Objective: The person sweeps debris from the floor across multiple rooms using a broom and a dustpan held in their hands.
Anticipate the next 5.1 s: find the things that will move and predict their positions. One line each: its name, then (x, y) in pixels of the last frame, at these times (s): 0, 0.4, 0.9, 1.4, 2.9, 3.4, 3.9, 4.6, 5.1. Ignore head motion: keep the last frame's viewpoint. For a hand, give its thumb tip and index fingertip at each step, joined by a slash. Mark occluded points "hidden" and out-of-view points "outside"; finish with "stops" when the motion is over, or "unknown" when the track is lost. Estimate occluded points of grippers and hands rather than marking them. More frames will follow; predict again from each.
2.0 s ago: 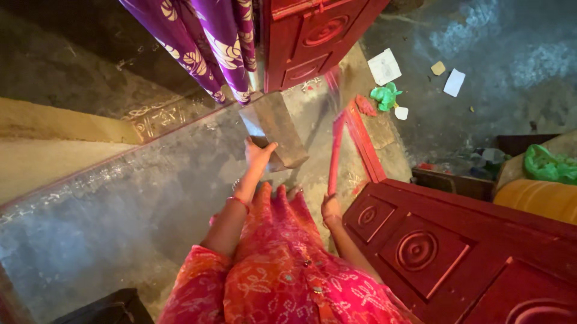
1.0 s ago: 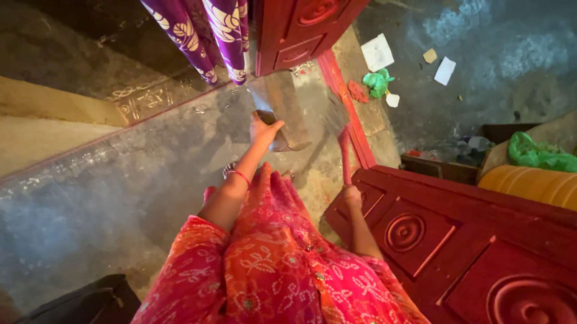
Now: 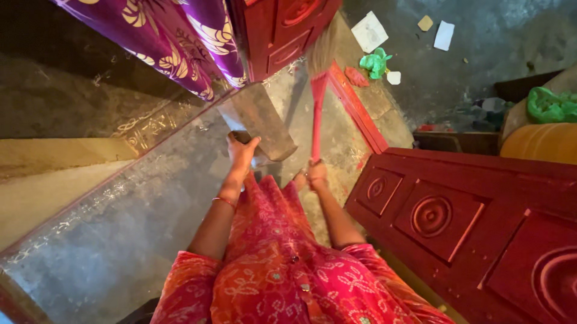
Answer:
grass broom with pink handle: (318, 92) (352, 135) (339, 97) (354, 138) (364, 135) (323, 119) (341, 132) (328, 106) (311, 112)
metal dustpan: (259, 122) (265, 120) (269, 121) (277, 122) (274, 127) (275, 122) (281, 121) (257, 125) (268, 110)
left hand: (259, 139)/(237, 132) (265, 135)/(242, 128) (272, 135)/(248, 126) (278, 136)/(253, 127) (275, 140)/(252, 131) (279, 137)/(254, 129) (285, 134)/(259, 125) (259, 140)/(233, 129) (268, 124)/(243, 112)
right hand: (308, 154)/(313, 160) (333, 198)/(337, 206) (319, 147)/(316, 156) (342, 181)/(343, 191) (355, 212)/(365, 215) (357, 158)/(368, 162) (349, 171)/(350, 186) (321, 153)/(315, 164) (319, 157)/(321, 169)

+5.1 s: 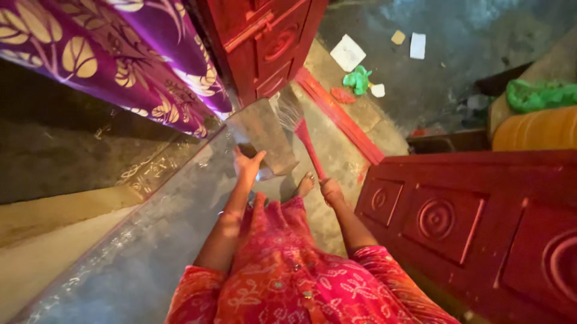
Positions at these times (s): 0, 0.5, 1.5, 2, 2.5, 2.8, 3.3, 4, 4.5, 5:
grass broom with pink handle: (303, 133) (322, 122) (327, 142) (310, 107) (365, 150) (355, 111) (410, 143) (422, 125) (418, 92) (468, 20)
metal dustpan: (262, 138) (278, 124) (268, 130) (261, 135) (279, 129) (294, 120) (340, 87) (366, 42) (388, 7) outside
left hand: (264, 151)/(239, 143) (280, 135)/(257, 129) (269, 144)/(248, 135) (261, 147)/(235, 138) (276, 140)/(254, 130) (292, 131)/(270, 122) (339, 98)/(319, 84) (363, 53)/(342, 40) (385, 10)/(359, 1) outside
right hand: (318, 174)/(321, 186) (338, 181)/(345, 184) (318, 160)/(317, 166) (310, 167)/(316, 174) (335, 200)/(334, 210) (339, 146)/(335, 154) (393, 147)/(392, 151) (409, 136)/(407, 139) (414, 103)/(414, 105) (441, 74)/(438, 80)

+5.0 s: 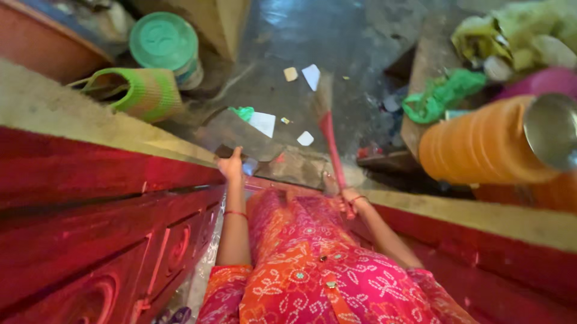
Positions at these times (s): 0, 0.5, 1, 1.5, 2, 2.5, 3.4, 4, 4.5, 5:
grass broom with pink handle: (327, 127) (308, 111) (305, 151) (306, 148) (313, 135) (323, 124) (296, 125) (278, 125) (282, 115) (313, 121)
metal dustpan: (239, 138) (241, 138) (263, 172) (257, 176) (261, 169) (259, 164) (260, 185) (261, 185) (260, 184) (264, 174)
small crumpled green plastic bag: (242, 112) (242, 112) (242, 112) (287, 59) (269, 45) stops
crumpled red scrap: (279, 158) (279, 158) (284, 151) (294, 136) (276, 99) (266, 80) stops
left hand: (240, 145)/(225, 146) (242, 140)/(229, 159) (268, 174)/(259, 188) (262, 178)/(248, 197) (266, 168)/(251, 190) (267, 163)/(253, 185) (264, 188)/(255, 203) (266, 189)/(259, 205) (267, 188)/(258, 204) (269, 176)/(258, 197)
right hand: (335, 186)/(335, 195) (362, 127)/(371, 133) (344, 132)/(349, 127) (363, 129)/(363, 123) (383, 125)/(380, 120) (386, 124)/(387, 119) (363, 126)/(362, 121) (334, 130)/(340, 125) (336, 119)/(342, 113) (368, 118)/(371, 114)

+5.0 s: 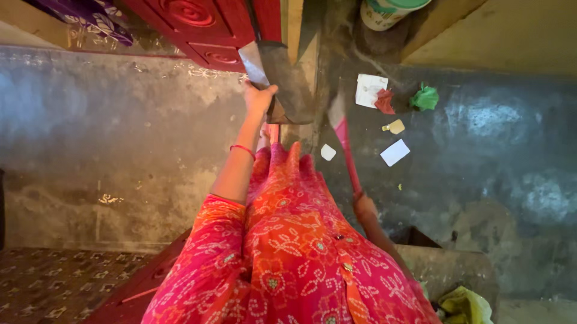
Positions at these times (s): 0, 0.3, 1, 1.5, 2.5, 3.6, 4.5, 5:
grass broom with pink handle: (343, 133) (328, 190) (332, 133) (347, 47) (364, 73) (349, 121) (401, 146) (392, 141)
metal dustpan: (277, 83) (289, 86) (310, 77) (314, 53) (316, 33) (327, 45) (354, 60) (374, 48)
small white paper piece: (328, 152) (328, 152) (328, 152) (328, 152) (328, 152) (328, 152) (328, 152) (372, 147)
left hand: (275, 88)/(252, 81) (289, 91)/(271, 86) (316, 83)/(290, 74) (320, 60)/(296, 49) (319, 46)/(296, 30) (326, 59)/(303, 44) (359, 70)/(344, 59) (372, 55)/(356, 34)
right hand: (354, 190)/(360, 195) (364, 221)/(369, 221) (358, 171)/(365, 174) (360, 104)/(363, 114) (361, 115)/(361, 123) (371, 161)/(372, 167) (386, 207)/(391, 211) (398, 194)/(400, 202)

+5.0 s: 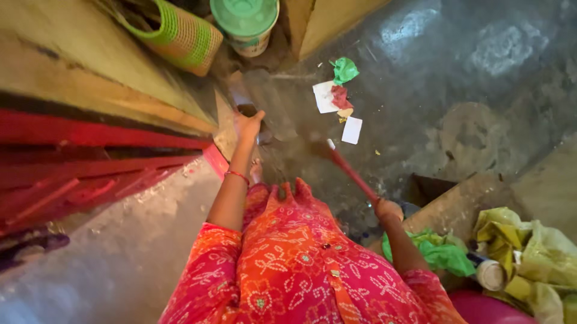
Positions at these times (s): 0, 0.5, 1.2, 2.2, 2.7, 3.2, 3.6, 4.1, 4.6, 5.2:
grass broom with pink handle: (334, 156) (287, 83) (303, 67) (324, 71) (309, 60) (325, 75) (355, 58) (329, 86) (408, 38) (387, 55)
metal dustpan: (260, 104) (245, 72) (252, 56) (280, 42) (264, 53) (286, 48) (323, 28) (356, 5) outside outside
small crumpled green plastic bag: (344, 70) (344, 70) (344, 70) (344, 70) (344, 70) (344, 70) (344, 70) (344, 70) (443, 24) (459, 73)
crumpled red scrap: (341, 96) (350, 64) (383, 84) (383, 84) (383, 84) (383, 84) (383, 84) (383, 84) (383, 84) (431, 28)
large white square paper: (325, 96) (331, 62) (373, 100) (373, 100) (373, 100) (373, 100) (373, 100) (373, 100) (373, 100) (416, 39)
left hand: (262, 112)/(237, 104) (246, 80)/(222, 71) (254, 64)/(229, 59) (280, 47)/(259, 42) (265, 56)/(248, 57) (286, 53)/(268, 48) (319, 40)/(304, 22) (348, 18)/outside (366, 1)/outside outside
right hand: (372, 198)/(379, 201) (305, 129)/(312, 136) (320, 98)/(324, 107) (356, 121)/(361, 125) (332, 92)/(335, 94) (347, 129)/(351, 133) (378, 92)/(380, 97) (374, 130)/(377, 133) (400, 97)/(403, 105) (342, 93)/(345, 102)

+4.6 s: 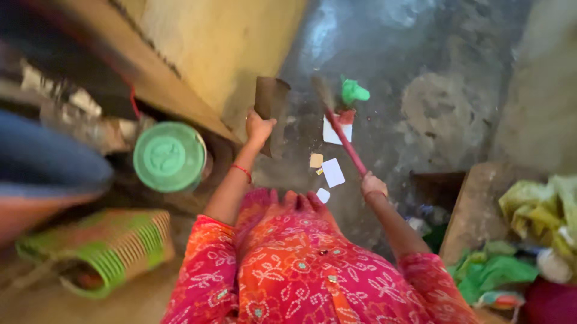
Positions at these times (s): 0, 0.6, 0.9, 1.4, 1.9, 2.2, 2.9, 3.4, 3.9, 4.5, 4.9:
grass broom with pink handle: (332, 119) (324, 142) (337, 218) (319, 211) (342, 278) (356, 246) (354, 256) (374, 247) (354, 220) (316, 213) (330, 147)
metal dustpan: (270, 112) (279, 95) (290, 108) (308, 147) (313, 159) (315, 164) (320, 161) (311, 142) (326, 129) (313, 99) (308, 91)
small crumpled green plastic bag: (353, 92) (391, 81) stops
crumpled red scrap: (345, 116) (346, 98) (351, 114) stops
large white square paper: (336, 131) (339, 114) (341, 127) stops
white rectangular card: (333, 172) (333, 172) (333, 172) (333, 172) (333, 172) (333, 172) (333, 172) (333, 172) (333, 172) (333, 172) (341, 137)
small white paper piece: (323, 195) (323, 195) (323, 195) (333, 187) hidden hidden hidden hidden hidden hidden hidden
tan cardboard piece: (316, 160) (316, 160) (316, 160) (316, 160) (316, 160) (316, 160) (316, 160) (316, 160) (316, 160) (316, 160) (329, 131)
left hand: (275, 121)/(257, 109) (276, 102)/(263, 84) (287, 116)/(277, 98) (304, 147)/(297, 127) (309, 158)/(306, 135) (312, 164)/(308, 141) (318, 163)/(306, 150) (315, 144)/(299, 132) (322, 129)/(318, 118) (311, 103)/(301, 93) (307, 96)/(299, 89)
right hand: (361, 174)/(368, 176) (308, 206)/(315, 208) (295, 260)/(288, 267) (281, 241)/(282, 246) (309, 281)/(305, 283) (320, 259)/(319, 264) (328, 266)/(327, 270) (332, 285)/(328, 292) (318, 238)/(315, 241) (294, 238)/(290, 250) (307, 163)/(305, 169)

